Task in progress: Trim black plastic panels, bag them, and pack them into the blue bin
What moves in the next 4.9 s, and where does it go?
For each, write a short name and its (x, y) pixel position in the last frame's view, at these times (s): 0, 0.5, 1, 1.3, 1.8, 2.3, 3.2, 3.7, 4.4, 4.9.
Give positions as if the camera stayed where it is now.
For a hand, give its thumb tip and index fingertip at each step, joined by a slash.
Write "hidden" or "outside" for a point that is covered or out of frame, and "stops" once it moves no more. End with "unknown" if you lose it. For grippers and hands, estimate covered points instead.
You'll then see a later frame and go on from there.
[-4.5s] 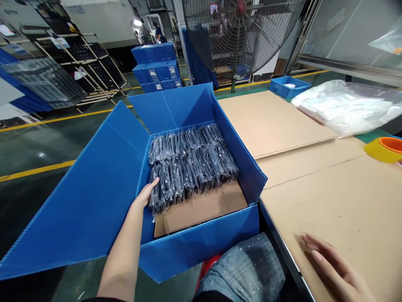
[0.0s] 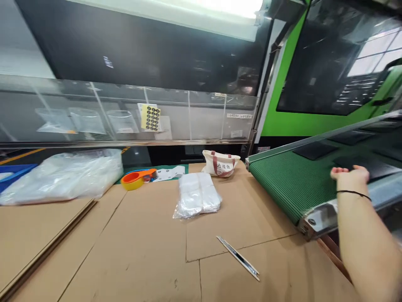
black plastic panel: (361, 165) (310, 148) (202, 227) (199, 230) (202, 241) (204, 233) (206, 230) (200, 233) (204, 219) (204, 219)
right hand: (353, 150)/(339, 148) (305, 159)/(303, 159) (192, 269)/(192, 256) (232, 214)/(221, 217) (223, 221)/(220, 222) (228, 215)/(221, 218) (234, 215)/(221, 217) (215, 230)/(216, 227) (222, 226)/(234, 205) (221, 227)/(234, 205)

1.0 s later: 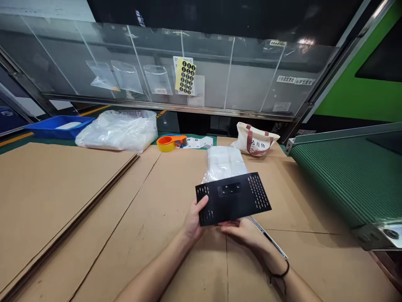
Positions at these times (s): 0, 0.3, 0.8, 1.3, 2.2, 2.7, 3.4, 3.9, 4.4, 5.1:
black plastic panel: (233, 198) (229, 200) (232, 211) (234, 204) (236, 202) (229, 203) (236, 192) (236, 192) (232, 196) (277, 175)
left hand: (210, 196)/(213, 194) (202, 191)/(210, 192) (212, 197)/(205, 202) (199, 190)/(205, 191) (204, 193)/(204, 183) (206, 193)/(202, 183) (212, 206)/(201, 190) (212, 204)/(202, 187) (212, 208)/(198, 185) (223, 194)/(229, 192)
right hand: (221, 232)/(220, 221) (266, 194)/(252, 194) (256, 198)/(251, 199) (260, 194)/(252, 194) (271, 195)/(252, 194) (247, 204)/(246, 201) (254, 203)/(273, 186) (253, 203)/(273, 186) (249, 203)/(256, 187) (288, 199)/(284, 199)

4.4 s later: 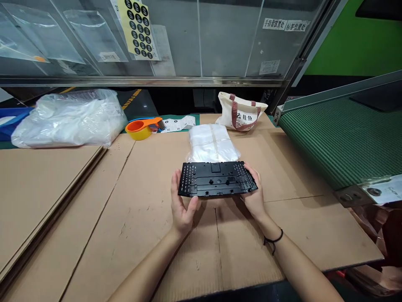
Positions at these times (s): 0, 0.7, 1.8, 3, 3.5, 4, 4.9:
black plastic panel: (217, 180) (265, 150) (243, 165) (225, 225) (251, 205) (240, 214) (227, 217)
clear plastic bag: hidden hidden hidden (214, 164) (213, 167) (213, 174) (208, 187)
left hand: (195, 195)/(175, 174) (207, 178)/(213, 175) (208, 156)/(203, 161) (212, 158)/(200, 165) (223, 167)/(211, 169) (216, 172)/(214, 177) (234, 195)/(225, 202)
right hand: (237, 183)/(243, 166) (276, 172)/(272, 172) (260, 182)/(254, 175) (265, 229)/(256, 222) (272, 228)/(265, 222) (256, 238)/(250, 232) (245, 239)/(243, 232)

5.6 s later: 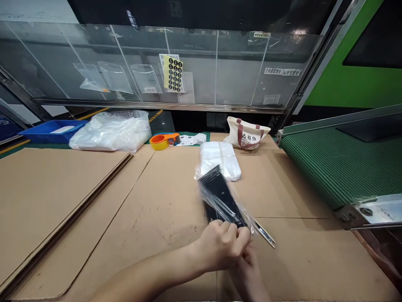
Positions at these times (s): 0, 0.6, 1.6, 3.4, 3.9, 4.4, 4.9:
black plastic panel: (223, 208) (254, 197) (142, 200) stops
clear plastic bag: (224, 204) (255, 198) (141, 202) stops
black plastic panel: (369, 128) hidden hidden hidden hidden (251, 181) (187, 233)
silver utility knife: (260, 229) (260, 229) (260, 229) (260, 229) (260, 229) (260, 229) (249, 218)
left hand: (246, 235)/(238, 242) (248, 267)/(240, 245) (126, 223)/(122, 221) (205, 204)/(209, 196) (206, 207)/(210, 200) (208, 195)/(212, 192) (197, 194)/(202, 198)
right hand: (232, 243)/(232, 248) (243, 230)/(240, 231) (226, 232)/(215, 224) unknown

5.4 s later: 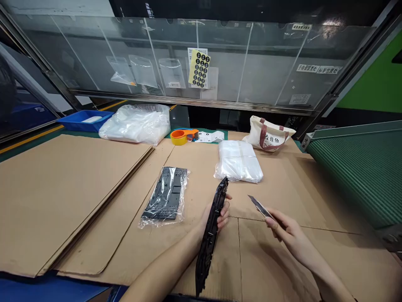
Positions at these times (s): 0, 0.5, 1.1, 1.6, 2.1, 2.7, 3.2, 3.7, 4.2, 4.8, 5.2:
black plastic panel: (211, 235) (216, 235) (217, 237) (216, 234) (216, 235) (217, 233) (220, 198) (238, 184) (247, 187) stops
silver utility knife: (266, 213) (242, 197) (243, 198) (242, 200) (242, 197) (240, 205) (243, 229) (247, 236) stops
left hand: (222, 197)/(230, 199) (224, 197)/(230, 201) (225, 195)/(231, 201) (224, 195)/(230, 200) (224, 196)/(230, 200) (223, 194)/(227, 198) (202, 181)/(205, 178) (222, 191)/(219, 186) (221, 190)/(218, 182) (227, 197)/(220, 180) (227, 198)/(218, 180)
right hand: (264, 217)/(255, 214) (246, 204)/(239, 194) (249, 206)/(243, 195) (247, 209)/(240, 198) (247, 204)/(242, 195) (249, 209)/(240, 199) (241, 231)/(236, 226) (264, 191)/(260, 189) (273, 189)/(268, 188) (274, 188)/(271, 188) (275, 188)/(272, 189)

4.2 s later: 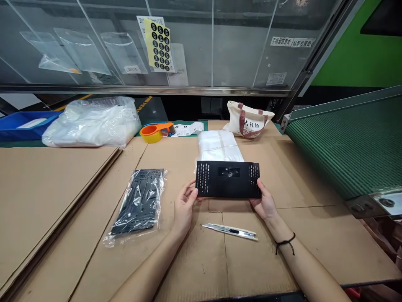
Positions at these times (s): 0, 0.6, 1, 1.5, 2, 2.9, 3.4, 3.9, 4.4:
black plastic panel: (228, 180) (230, 178) (229, 178) (228, 179) (226, 180) (223, 187) (226, 184) (226, 184) (220, 185)
left hand: (199, 189)/(196, 180) (207, 195)/(198, 177) (207, 196)/(198, 177) (201, 190)/(197, 178) (199, 188)/(195, 179) (199, 192)/(191, 174) (203, 193)/(187, 173) (203, 195)/(189, 174) (202, 194)/(185, 174)
right hand: (255, 178)/(250, 177) (255, 177)/(253, 176) (256, 177)/(253, 177) (256, 181)/(253, 179) (256, 183)/(248, 182) (247, 188)/(251, 171) (245, 190)/(261, 168) (245, 190)/(258, 168) (241, 190)/(248, 197)

